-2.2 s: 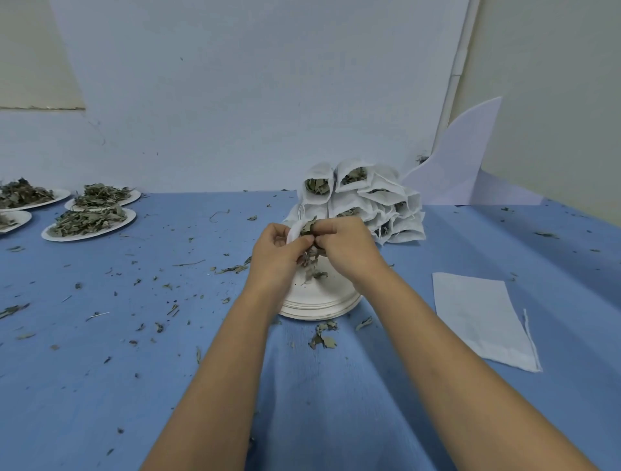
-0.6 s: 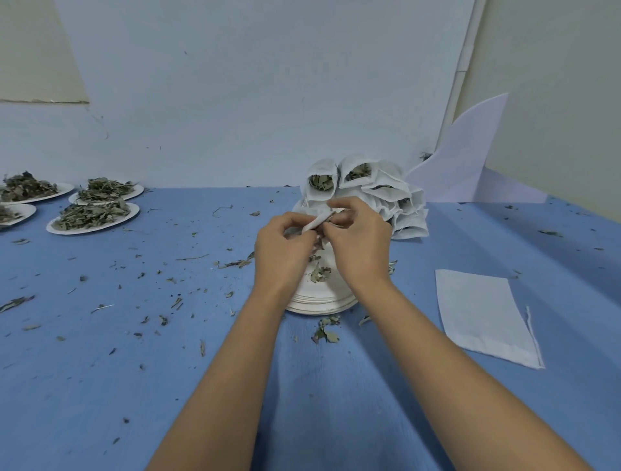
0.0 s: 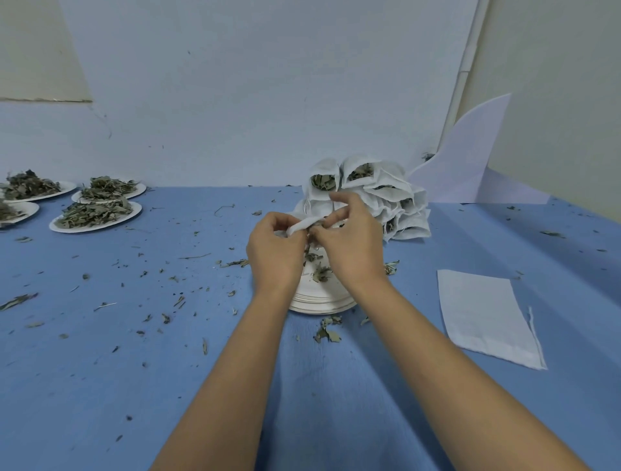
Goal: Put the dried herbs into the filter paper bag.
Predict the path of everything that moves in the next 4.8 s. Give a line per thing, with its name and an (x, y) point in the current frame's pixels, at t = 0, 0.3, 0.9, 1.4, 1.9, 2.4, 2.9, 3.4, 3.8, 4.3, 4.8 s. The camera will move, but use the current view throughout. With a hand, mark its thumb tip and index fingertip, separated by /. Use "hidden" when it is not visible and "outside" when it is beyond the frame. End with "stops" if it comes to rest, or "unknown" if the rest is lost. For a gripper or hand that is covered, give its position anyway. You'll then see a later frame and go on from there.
white filter paper bag: (303, 224) (295, 222) (306, 224) (304, 224) (306, 227) (285, 226) (274, 225) (264, 224) (263, 224) (268, 220) (296, 217)
bunch of dried herbs: (311, 243) (306, 236) (310, 243) (313, 233) (317, 271) (317, 271) (307, 267) (306, 255) (305, 245) (308, 254) (313, 236)
left hand: (301, 226)/(303, 223) (292, 222)/(292, 219) (308, 222)/(310, 218) (297, 221)/(308, 214) (317, 233)/(310, 219) (271, 230)/(269, 221) (260, 216)/(250, 211) (248, 215)/(240, 211) (245, 219)/(238, 214) (253, 214)/(247, 210) (298, 211)/(302, 207)
right hand: (315, 228)/(326, 194) (305, 224)/(313, 189) (314, 225)/(311, 225) (317, 227)/(315, 215) (317, 222)/(313, 219) (311, 223)/(304, 207) (314, 264)/(300, 261) (300, 223)/(303, 228) (289, 247)/(313, 248) (311, 250)/(307, 258) (306, 219)/(301, 219)

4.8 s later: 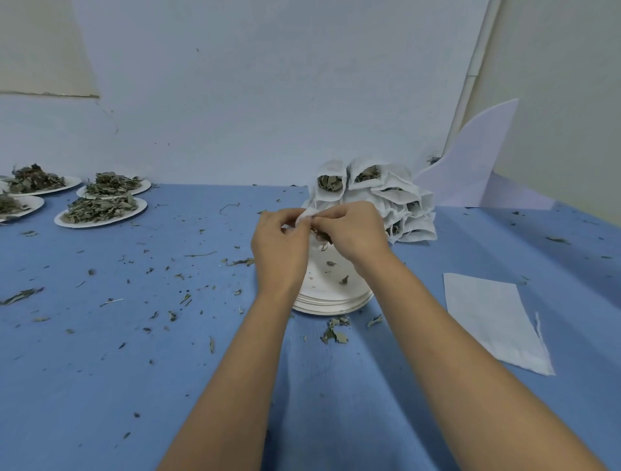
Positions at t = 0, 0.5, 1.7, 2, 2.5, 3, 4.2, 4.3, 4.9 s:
white filter paper bag: (305, 217) (315, 229) (300, 223) (298, 226) (298, 227) (312, 219) (308, 217) (307, 216) (303, 228)
bunch of dried herbs: (321, 236) hidden (307, 234) (298, 230) (297, 231) hidden (310, 218) (307, 215) (303, 220)
left hand: (307, 211)/(311, 207) (331, 237)/(319, 218) (299, 223)/(300, 220) (286, 220)/(286, 216) (286, 220)/(284, 217) (313, 219)/(309, 213) (299, 216)/(304, 201) (294, 214)/(300, 199) (286, 226)/(285, 204)
right hand: (314, 219)/(309, 220) (328, 233)/(317, 235) (315, 224)/(308, 228) (340, 282)/(313, 260) (329, 262)/(315, 258) (313, 223)/(323, 218) (318, 219)/(312, 219) (321, 219)/(314, 214) (318, 228)/(322, 218)

